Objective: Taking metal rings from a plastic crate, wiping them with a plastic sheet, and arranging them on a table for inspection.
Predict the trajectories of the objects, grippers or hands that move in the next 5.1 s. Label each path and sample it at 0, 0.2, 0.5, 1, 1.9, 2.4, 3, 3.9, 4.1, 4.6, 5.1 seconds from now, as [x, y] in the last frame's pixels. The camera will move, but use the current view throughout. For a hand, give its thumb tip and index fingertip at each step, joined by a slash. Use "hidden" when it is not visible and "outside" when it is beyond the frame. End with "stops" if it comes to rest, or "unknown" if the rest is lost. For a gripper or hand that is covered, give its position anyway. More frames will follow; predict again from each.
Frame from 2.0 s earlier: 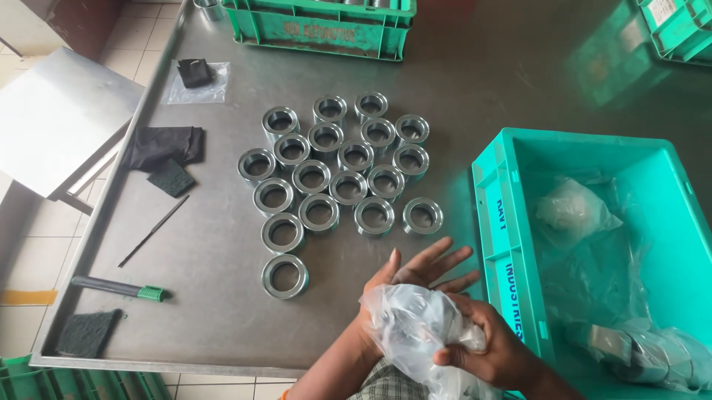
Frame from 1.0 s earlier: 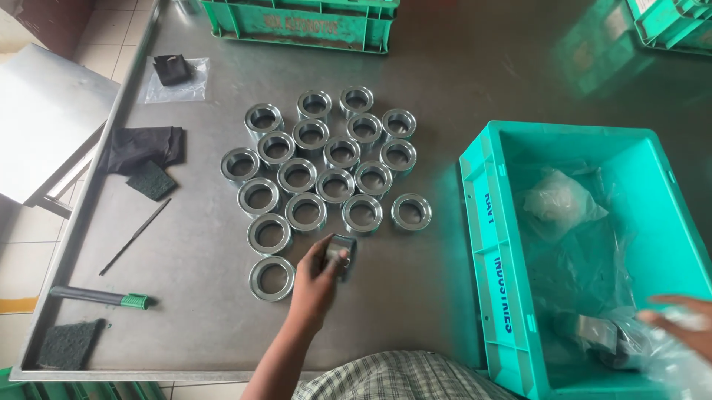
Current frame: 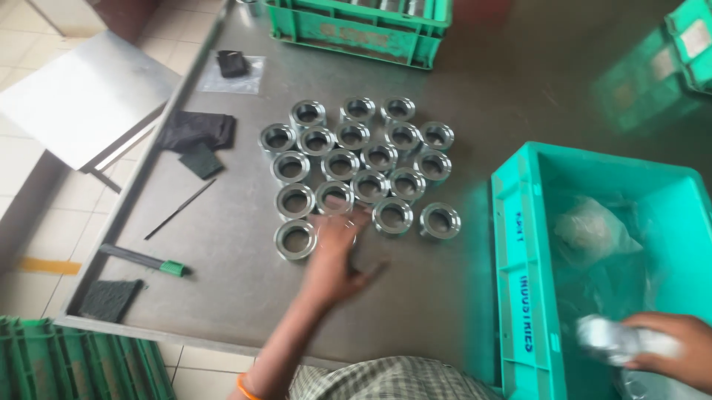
shiny metal ring: [603, 337] [547, 314] [436, 270] [434, 275] [376, 247] [371, 218] [363, 220] stops
shiny metal ring: hidden hidden [614, 352] [614, 352] [614, 352] [609, 350] [463, 269] [433, 284] [433, 284] [446, 295] [356, 275]
crumpled bunch of clear plastic: [656, 361] [588, 349] [452, 324] [448, 324] outside outside [499, 318] [459, 328] [458, 324] [565, 326] outside
left hand: [384, 260]/[373, 215] [451, 288]/[462, 244] [427, 250]/[443, 238] [406, 224]/[460, 246] [379, 272]/[381, 258] [359, 244]/[370, 227] [443, 266]/[471, 244] [413, 244]/[454, 268] [416, 248]/[458, 273] [453, 299]/[464, 277] [370, 297]/[384, 266]

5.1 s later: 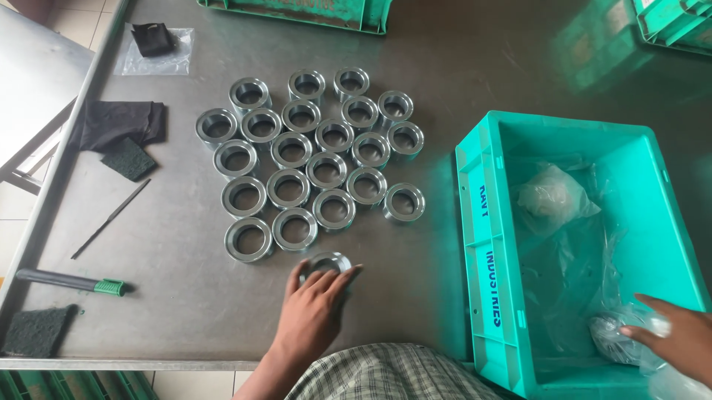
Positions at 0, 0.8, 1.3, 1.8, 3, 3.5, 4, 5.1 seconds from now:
shiny metal ring: [327, 276] [277, 279] stops
shiny metal ring: [612, 337] [601, 324] [534, 317] [382, 301] [423, 298] [394, 262] [376, 249] [386, 226]
shiny metal ring: hidden hidden hidden [637, 326] [637, 326] [637, 326] [637, 326] [631, 288]
crumpled bunch of clear plastic: [673, 367] [625, 340] [560, 344] [439, 353] [517, 324] [567, 294] outside [692, 362]
left hand: [345, 298]/[358, 263] [407, 302]/[411, 278] [424, 285]/[448, 240] [373, 238]/[431, 232] [409, 228]/[442, 260] [366, 229]/[406, 252] [371, 245]/[365, 228] [405, 235]/[400, 214]
right hand: [624, 335]/[643, 301] [614, 327]/[590, 303] unknown

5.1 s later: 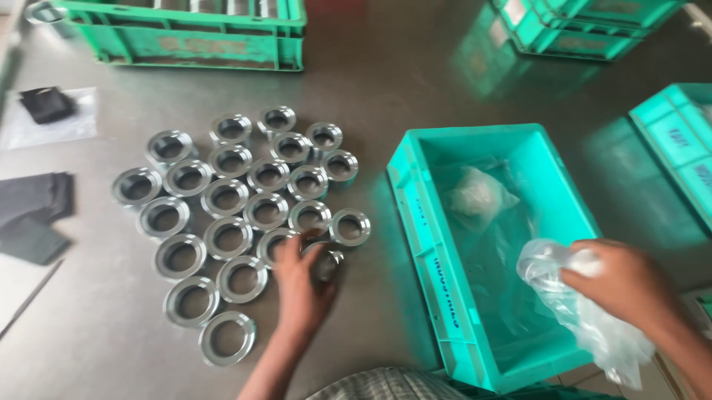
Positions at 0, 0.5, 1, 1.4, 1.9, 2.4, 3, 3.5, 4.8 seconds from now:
shiny metal ring: [542, 263] [341, 277] [398, 276] [364, 301] [336, 284] [346, 278] [331, 307] [280, 298] hidden
crumpled bunch of clear plastic: [595, 317] [404, 341] [397, 361] [395, 355] [354, 353] [358, 339] [397, 318] hidden [411, 379]
left hand: [343, 267]/[334, 248] [298, 269]/[354, 252] [345, 291]/[362, 232] [328, 250]/[405, 265] [297, 279]/[328, 253] [322, 279]/[325, 253] [296, 291]/[334, 279] [292, 325]/[296, 297] [305, 261]/[302, 249]
right hand: [566, 275]/[575, 249] [386, 311]/[395, 275] [392, 326]/[391, 301] [406, 333]/[401, 278] [359, 331]/[353, 289] [356, 347]/[370, 325] [383, 388]/[382, 359] unknown

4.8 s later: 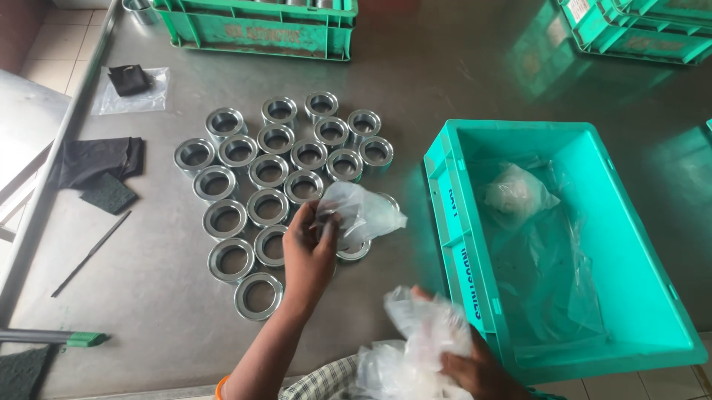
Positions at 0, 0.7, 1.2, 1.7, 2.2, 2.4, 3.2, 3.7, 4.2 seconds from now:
crumpled bunch of clear plastic: [423, 350] [421, 366] [407, 371] [404, 369] [419, 373] [423, 378] [440, 288] [403, 318] [401, 308]
small clear plastic bag: [358, 214] [353, 230] [361, 248] [367, 243] [377, 247] [375, 251] [392, 278] [414, 245] [410, 242]
left hand: [336, 217]/[335, 206] [330, 239]/[330, 223] [338, 259]/[340, 241] [345, 254]/[347, 234] [354, 259]/[360, 233] [352, 261]/[359, 233] [398, 276]/[400, 255] [402, 289]/[406, 247] [404, 293]/[409, 258]
right hand: outside/[421, 374] [455, 396]/[412, 347] [415, 377]/[407, 366] outside/[421, 377] [446, 384]/[390, 377] [452, 397]/[420, 377] [415, 314]/[447, 283] [396, 349]/[410, 327] [403, 351]/[400, 318]

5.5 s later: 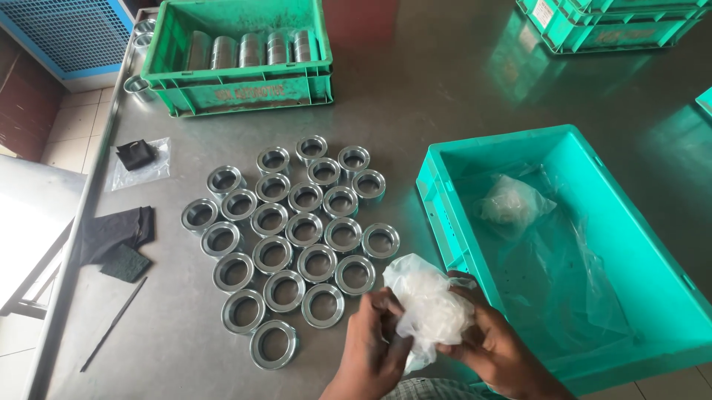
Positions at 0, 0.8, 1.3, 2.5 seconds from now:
crumpled bunch of clear plastic: [432, 306] [448, 297] [445, 300] [409, 274]
small clear plastic bag: [412, 294] [434, 329] [430, 324] [415, 312]
left hand: [406, 333]/[395, 310] [420, 295]/[415, 277] [415, 325]/[415, 301] [405, 301]/[400, 283]
right hand: [449, 347]/[445, 283] [462, 310]/[464, 283] [464, 330]/[473, 254] [421, 289]/[433, 262]

